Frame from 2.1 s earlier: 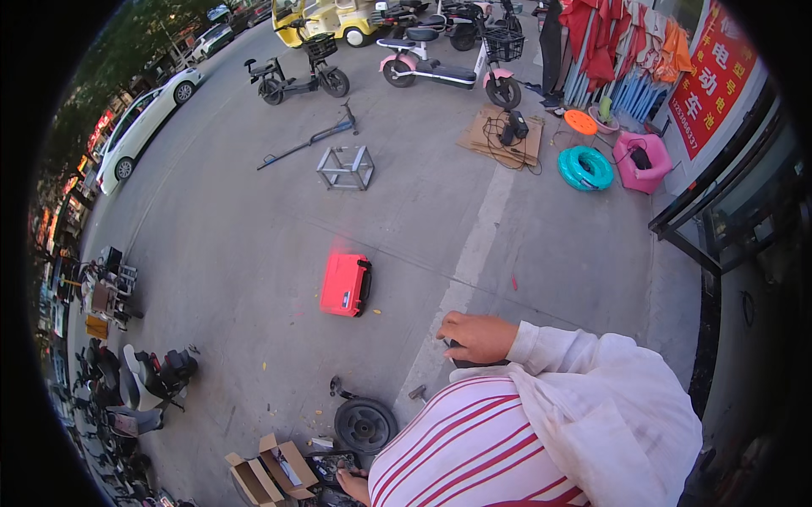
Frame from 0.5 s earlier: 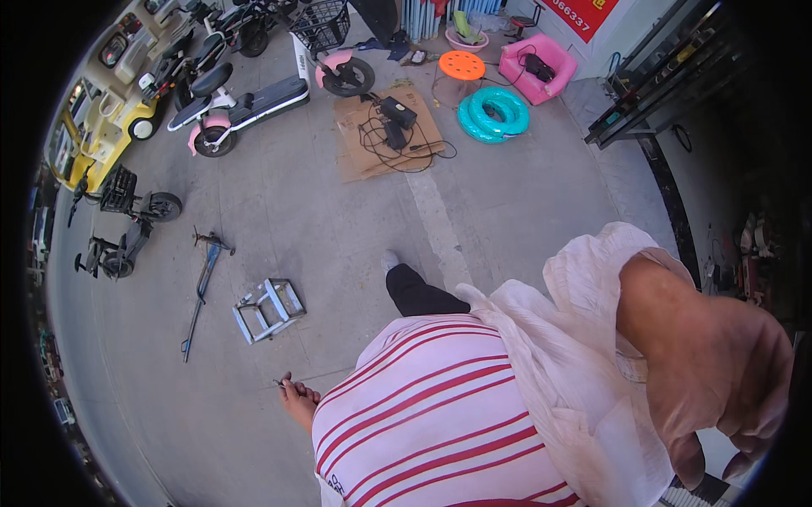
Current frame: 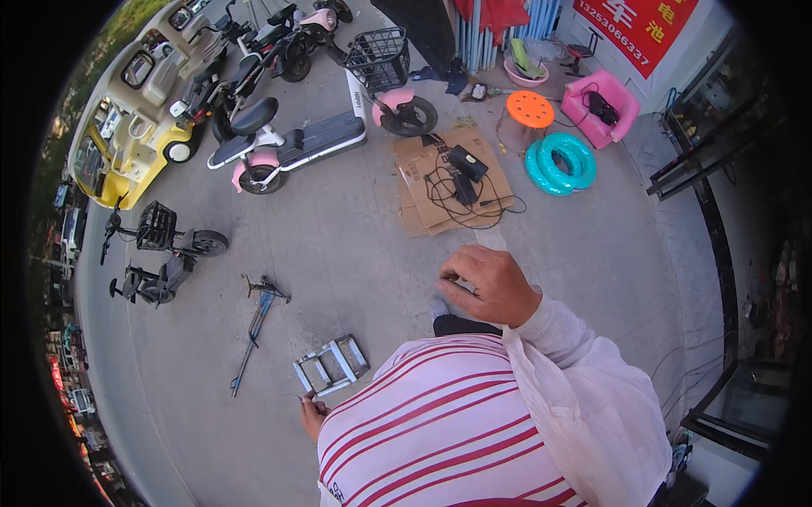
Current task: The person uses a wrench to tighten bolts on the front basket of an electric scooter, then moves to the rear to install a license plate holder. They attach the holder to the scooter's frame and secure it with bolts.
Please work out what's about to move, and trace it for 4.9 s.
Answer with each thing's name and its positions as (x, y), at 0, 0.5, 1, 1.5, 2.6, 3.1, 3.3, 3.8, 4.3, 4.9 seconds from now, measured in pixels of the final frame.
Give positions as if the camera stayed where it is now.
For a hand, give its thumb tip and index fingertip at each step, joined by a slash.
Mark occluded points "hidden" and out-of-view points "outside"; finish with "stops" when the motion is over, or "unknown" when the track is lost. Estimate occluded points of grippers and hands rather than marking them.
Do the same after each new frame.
small metal wrench: (306, 398) (260, 315) (204, 219) (197, 159) (202, 125) (202, 114) (209, 114) (185, 136) (162, 149) (142, 199)
left hand: (300, 400)/(309, 394) (257, 313)/(268, 311) (204, 218)/(209, 215) (193, 161)/(194, 161) (197, 126)/(199, 125) (170, 155)/(174, 157) (168, 156)/(171, 157) (153, 203)/(156, 203) (139, 221)/(142, 221) (136, 234)/(138, 235)
right hand: (442, 289)/(451, 277) (327, 185)/(331, 179) (258, 134)/(260, 129) (223, 129)/(226, 129) (211, 119)/(214, 124) (205, 112)/(208, 115) (210, 113)/(211, 117) (186, 135)/(187, 139) (163, 148)/(165, 151) (141, 201)/(146, 206)

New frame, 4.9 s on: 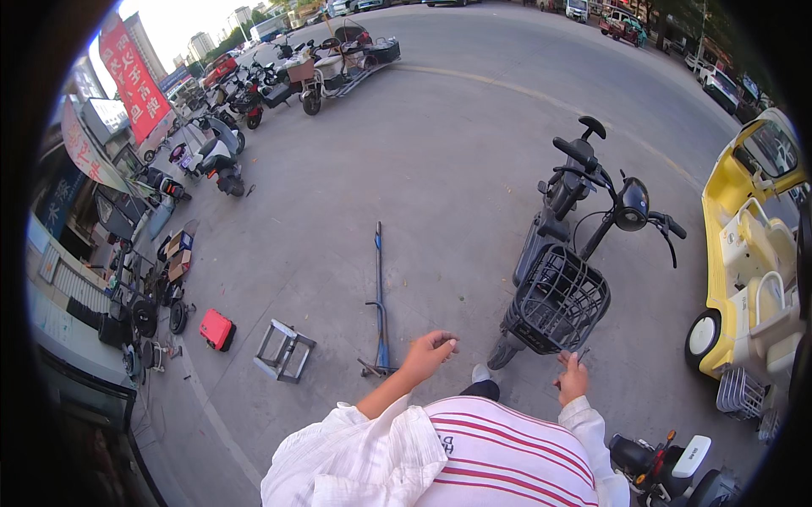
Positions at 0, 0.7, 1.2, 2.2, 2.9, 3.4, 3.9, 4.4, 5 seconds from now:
small metal wrench: (580, 357) (589, 307) (600, 289) (545, 310) (538, 337) (540, 327) (547, 308) (540, 318) (529, 314)
black wire basket lid: (563, 297) (563, 297) (606, 258) (600, 239) stops
left hand: (454, 342)/(459, 339) (546, 311)/(539, 313) (594, 240)/(590, 250) (531, 338)/(521, 341) (535, 337)/(531, 341) (536, 335)/(533, 339) (538, 337)/(532, 339) (536, 340)/(529, 343) (543, 333)/(531, 336)
right hand: (577, 355)/(562, 356) (588, 302)/(574, 311) (596, 292)/(595, 293) (544, 312)/(543, 317) (545, 337)/(538, 341) (540, 325)/(538, 327) (546, 309)/(541, 315) (541, 319)/(539, 319) (528, 313)/(529, 316)

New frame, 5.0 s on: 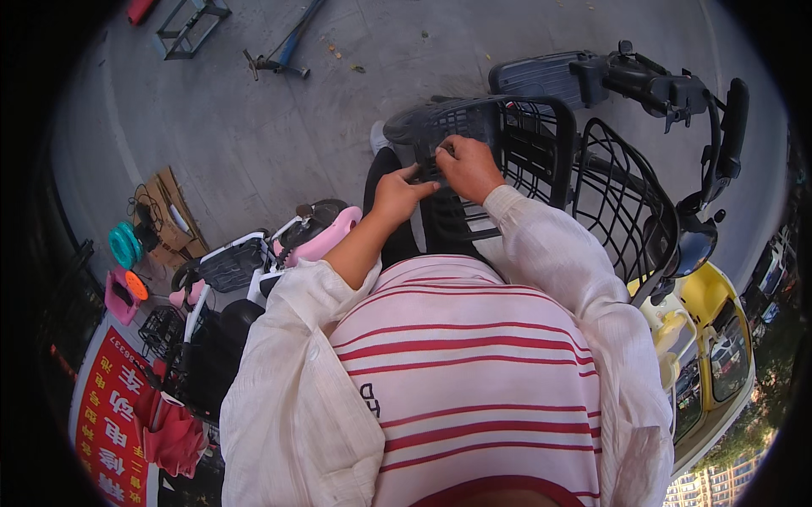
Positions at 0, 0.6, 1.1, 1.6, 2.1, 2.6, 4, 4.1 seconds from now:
small metal wrench: (443, 151) (439, 163) (439, 175) (437, 167) (435, 159) (433, 152) (446, 152) (446, 151)
left hand: (437, 187)/(426, 168) (441, 189)/(422, 168) (437, 183)/(421, 166) (432, 183)/(429, 177) (416, 181)/(418, 174) (412, 165)/(421, 168) (416, 160)/(419, 179) (416, 160)/(418, 179)
right hand: (440, 151)/(443, 152) (445, 179)/(450, 174) (446, 202)/(450, 193) (430, 159)/(431, 153) (424, 155)/(424, 173) (428, 155)/(423, 162) (430, 163)/(430, 164) (430, 164)/(431, 163)

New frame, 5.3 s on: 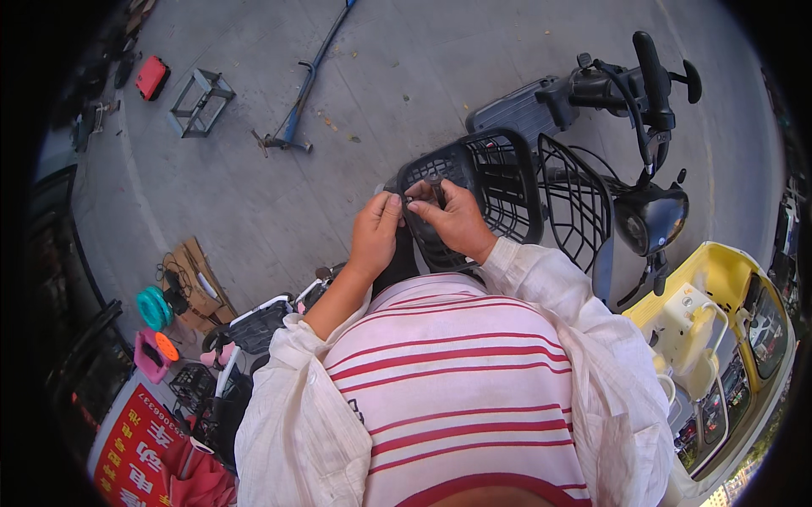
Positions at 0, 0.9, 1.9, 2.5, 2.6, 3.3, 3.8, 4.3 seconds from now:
small metal wrench: (436, 193) (446, 200) (432, 238) (426, 235) (425, 235) (429, 244) (433, 242) (416, 186)
left hand: (396, 199)/(399, 216) (427, 224)/(421, 225) (413, 226)/(418, 235) (408, 231)/(418, 237) (409, 232)/(418, 237) stops
right hand: (414, 206)/(412, 194) (437, 210)/(439, 230) (436, 248)/(427, 245) (426, 243)/(428, 253) (427, 245)/(427, 255) (435, 252)/(429, 236) (436, 253)/(427, 245) (423, 213)/(418, 209)

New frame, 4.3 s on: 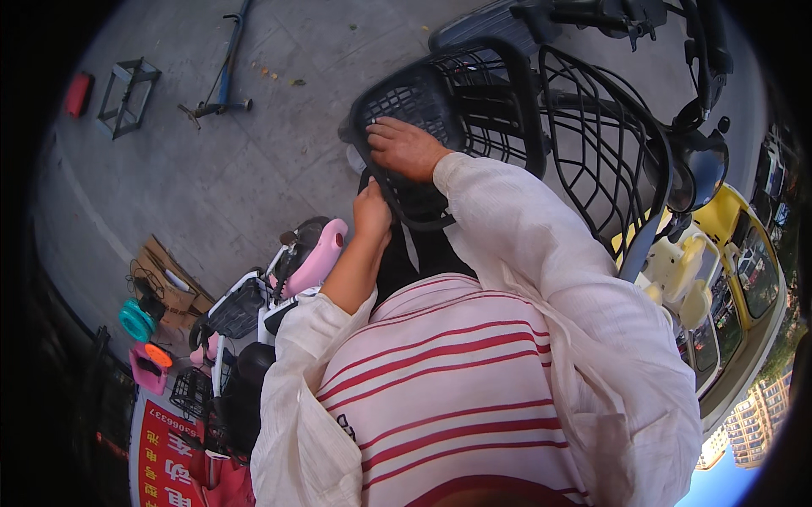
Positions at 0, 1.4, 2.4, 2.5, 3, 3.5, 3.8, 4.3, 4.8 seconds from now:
small metal wrench: (376, 124) (416, 181) (413, 180) (415, 182) (414, 182) (453, 135) (454, 114) (422, 153) (423, 155)
left hand: (373, 177)/(394, 186) (390, 172)/(401, 182) (386, 170)/(401, 179) (385, 169)/(403, 180) (385, 169)/(406, 181) (391, 182)/(397, 191) (389, 187)/(396, 195) (383, 175)/(393, 192) (390, 169)/(398, 182)
right hand: (388, 157)/(382, 153) (402, 169)/(400, 177) (398, 169)/(405, 180) (399, 165)/(405, 176) (396, 170)/(401, 181) (441, 140)/(444, 141) (444, 122)/(448, 121) (409, 162)/(412, 166) (409, 161)/(409, 172)

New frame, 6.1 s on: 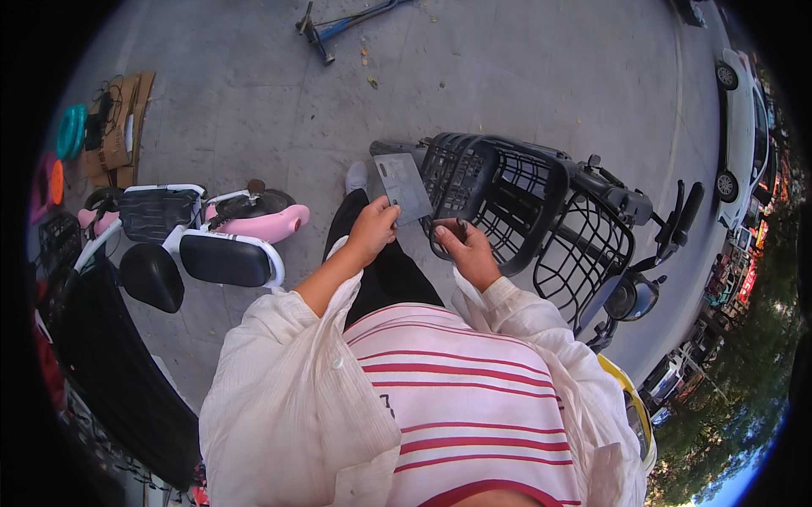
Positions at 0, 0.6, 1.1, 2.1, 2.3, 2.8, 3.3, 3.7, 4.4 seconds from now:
small metal wrench: (461, 229) (494, 191) (512, 198) (438, 158) (456, 132) outside outside (411, 68) (389, 132)
black plate with white Chinese characters: (402, 188) (442, 170) (458, 187) (413, 123) (420, 93) outside outside outside (373, 79)
small bolts and nuts: hidden hidden (294, 262) (182, 40) (202, 20) hidden hidden hidden hidden
left hand: (397, 210)/(399, 214) (338, 263)/(348, 261) (286, 264)/(291, 241) (182, 25)/(192, 31) (202, 1)/(208, 8) outside outside outside (367, 74)/(365, 81)
right hand: (441, 227)/(438, 230) (472, 199)/(476, 201) (490, 195)/(492, 203) (419, 145)/(415, 157) (440, 117)/(431, 129) outside outside (414, 60)/(404, 66) (385, 130)/(386, 133)

